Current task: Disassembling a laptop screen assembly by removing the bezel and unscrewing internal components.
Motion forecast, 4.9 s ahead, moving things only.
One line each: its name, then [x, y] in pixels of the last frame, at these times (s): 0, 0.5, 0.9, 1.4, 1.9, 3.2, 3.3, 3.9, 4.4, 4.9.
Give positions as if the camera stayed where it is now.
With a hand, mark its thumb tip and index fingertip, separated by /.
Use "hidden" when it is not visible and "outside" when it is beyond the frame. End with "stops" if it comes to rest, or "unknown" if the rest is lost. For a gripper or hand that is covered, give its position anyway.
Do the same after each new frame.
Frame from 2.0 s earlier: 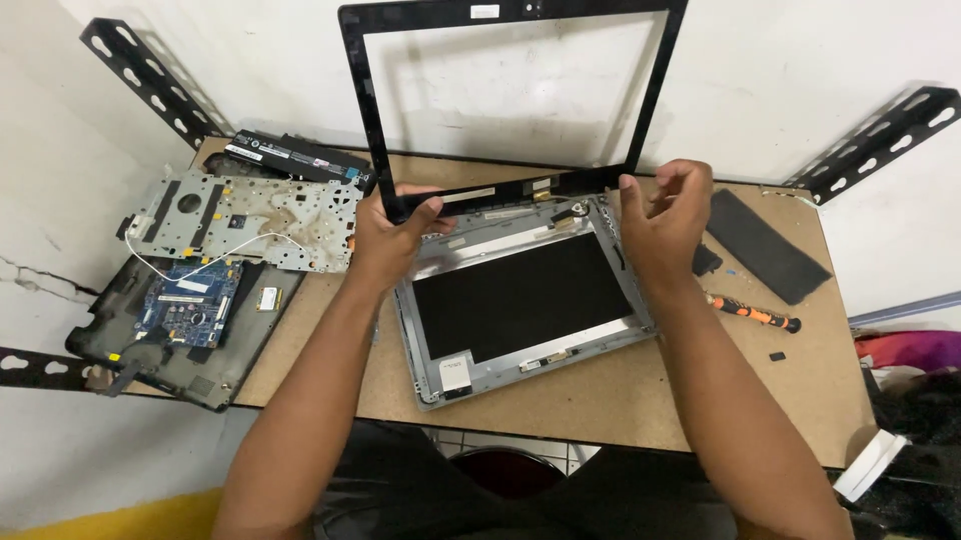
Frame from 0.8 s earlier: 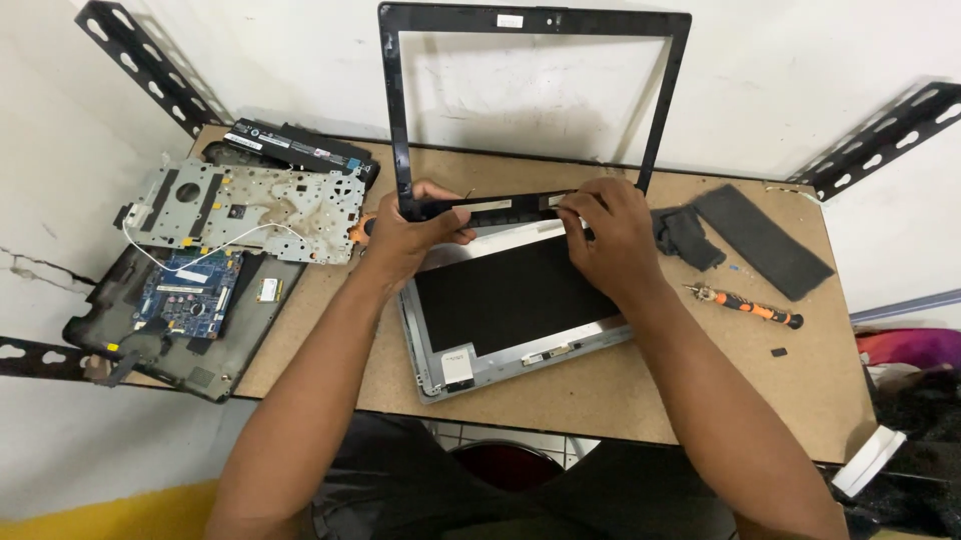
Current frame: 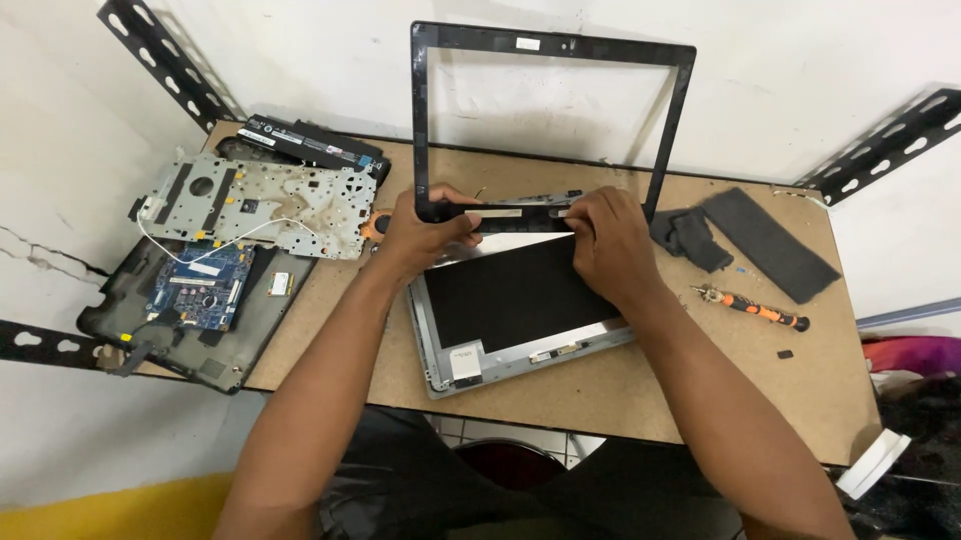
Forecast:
black screen bezel: [547, 132] [548, 134] [550, 134] [550, 135] [551, 133] [547, 126] [547, 127] [516, 106] [479, 88] [494, 96]
thin display cable with connector: [568, 214] [571, 216] [574, 215] [576, 214] [577, 212] [582, 203] [583, 204] [613, 197] [579, 225] [565, 228]
left hand: [478, 222]/[479, 200] [480, 225]/[481, 205] [483, 224]/[484, 204] [486, 223]/[487, 204] [484, 223]/[485, 206] [480, 217]/[480, 202] [480, 216]/[479, 203] [453, 205]/[451, 189] [425, 179]/[420, 164] [428, 173]/[420, 163]
right hand: [565, 213]/[570, 221] [568, 210]/[577, 217] [572, 209]/[580, 218] [580, 211]/[584, 218] [581, 212]/[587, 217] [589, 204]/[594, 213] [590, 203]/[594, 212] [631, 186]/[633, 194] [569, 217]/[581, 215] [555, 225]/[562, 226]

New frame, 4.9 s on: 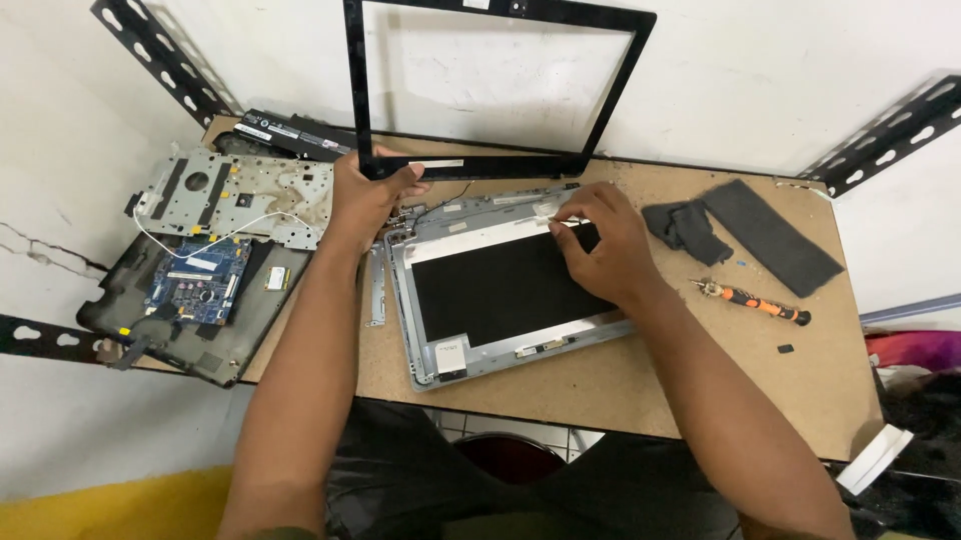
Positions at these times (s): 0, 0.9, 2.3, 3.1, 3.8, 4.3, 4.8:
black screen bezel: [491, 89] [513, 97] stops
left hand: [424, 167]/[417, 156] [405, 161]/[403, 137] [429, 180]/[427, 177] [409, 188]/[424, 211] [409, 189]/[398, 219] [397, 197]/[389, 223] [398, 188]/[397, 180]
right hand: [552, 219]/[559, 220] [543, 230]/[546, 227] [634, 205]/[609, 177] [632, 180]/[622, 170] [620, 193]/[632, 231] [651, 214]/[675, 233] [624, 207]/[634, 198]

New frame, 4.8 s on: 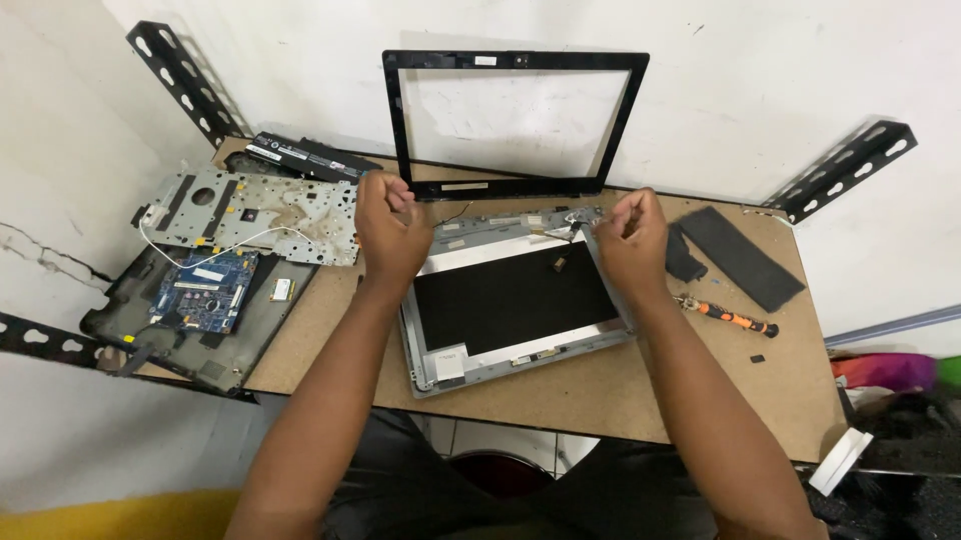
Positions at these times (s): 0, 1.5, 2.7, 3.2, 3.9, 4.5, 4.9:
left hand: [402, 207]/[403, 199] [413, 187]/[381, 191] [486, 212]/[482, 222] [468, 217]/[462, 235] [476, 214]/[459, 231] [525, 270]/[527, 250] [540, 300]/[542, 264]
right hand: [608, 228]/[617, 220] [622, 225]/[645, 257] [629, 316]/[620, 309] unknown

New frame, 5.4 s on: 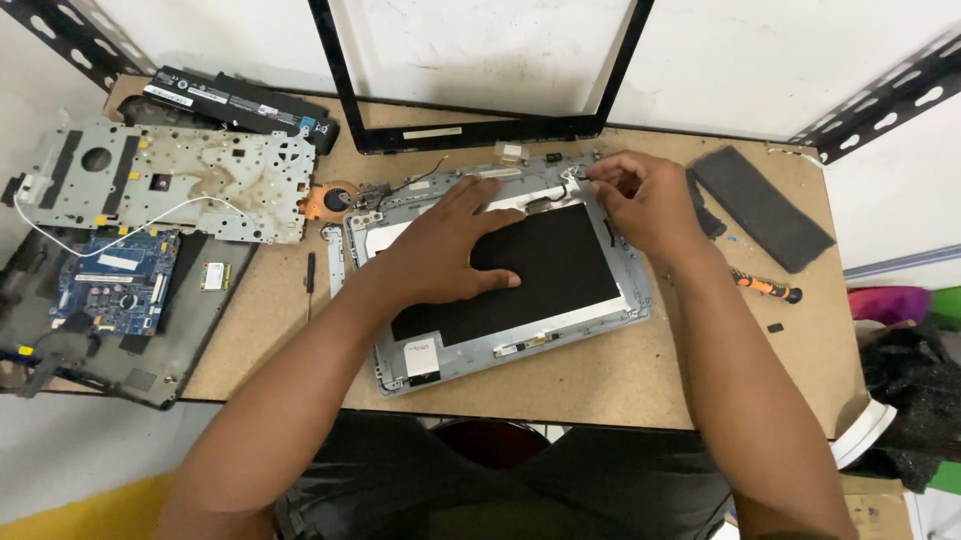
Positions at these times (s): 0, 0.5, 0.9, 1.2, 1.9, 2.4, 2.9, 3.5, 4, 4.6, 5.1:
thin display cable with connector: [566, 186] [571, 184] [577, 205] [581, 207] [588, 199] [599, 189] [590, 207] [587, 216] [587, 212] [597, 203] [609, 223]
left hand: [517, 283]/[519, 218] [513, 286]/[521, 212] [504, 309]/[528, 223] [506, 312]/[531, 228] [517, 314]/[525, 236] [518, 310]/[525, 232] [518, 311]/[523, 234] [514, 280]/[527, 220] stops
right hand: [596, 187]/[589, 175] [602, 180]/[598, 168] [613, 191]/[612, 187] [609, 200]/[608, 195] [615, 216]/[603, 206] [615, 203]/[607, 191] [608, 234]/[613, 191] [620, 249]/[613, 245] [618, 257]/[615, 256] [625, 256]/[622, 253] [637, 273]/[634, 271]

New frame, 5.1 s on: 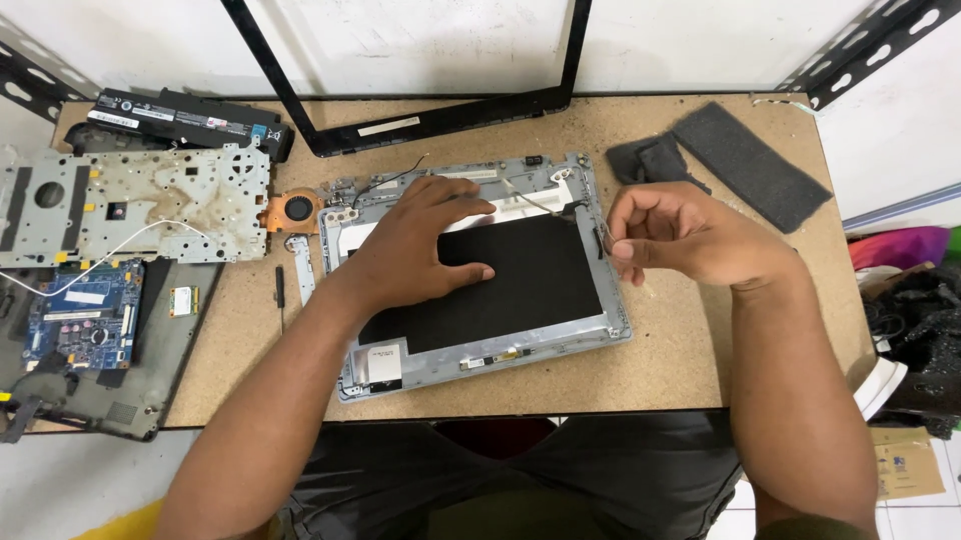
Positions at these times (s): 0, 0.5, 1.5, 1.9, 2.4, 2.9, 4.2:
thin display cable with connector: [577, 206] [579, 210] [629, 196] [643, 176] [643, 168] [642, 164] [611, 202]
right hand: [613, 255]/[610, 253] [623, 246]/[620, 246] [680, 230]/[686, 228] [692, 205]/[703, 208] [686, 199]/[696, 197] [685, 193]/[690, 186] [674, 240]/[678, 237]

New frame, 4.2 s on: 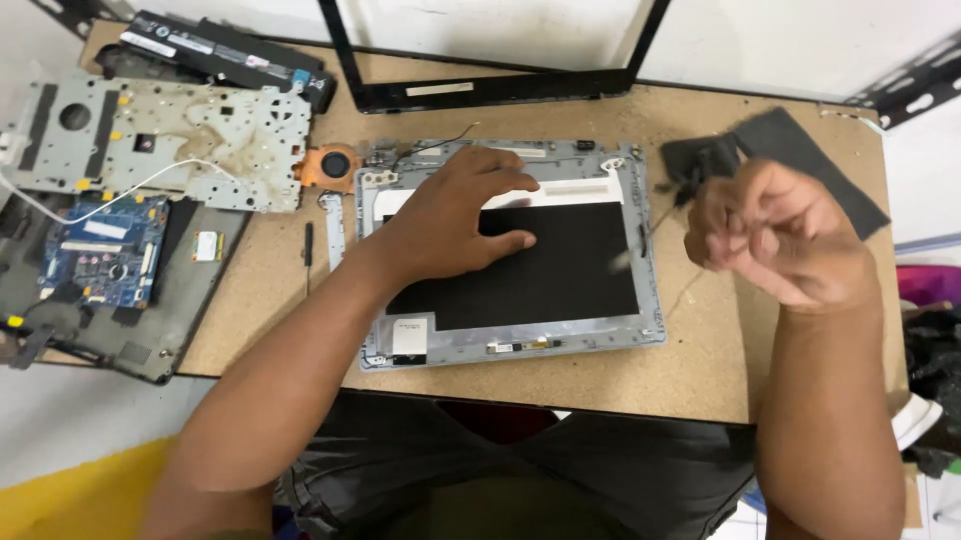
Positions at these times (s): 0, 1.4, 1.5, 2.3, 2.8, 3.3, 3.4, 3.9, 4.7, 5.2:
laptop lid with LCD panel: [509, 255] [509, 255] [509, 255] [509, 255] [509, 255] [516, 253] [525, 254] [545, 261] [536, 253] [535, 248]
thin display cable with connector: [683, 195] [608, 201] [600, 191] [574, 179] [559, 173] [563, 175] [572, 177] [589, 186] [591, 178] [588, 172]
left hand: [529, 241]/[535, 192] [627, 200]/[602, 227] [621, 188]/[601, 214] [538, 203]/[549, 156] [337, 238]/[351, 205] [407, 314]/[383, 263] [414, 320]/[389, 271] [455, 359]/[415, 294] [452, 370]/[415, 278] [447, 365]/[415, 283]
right hand: [746, 243]/[753, 241] [638, 236]/[637, 218] [631, 246]/[630, 232] [649, 209]/[646, 195] [638, 200]/[642, 185] [639, 199]/[651, 190] [642, 197]/[653, 195] [657, 200]/[668, 198] [662, 194]/[672, 189] [657, 194]/[666, 185]

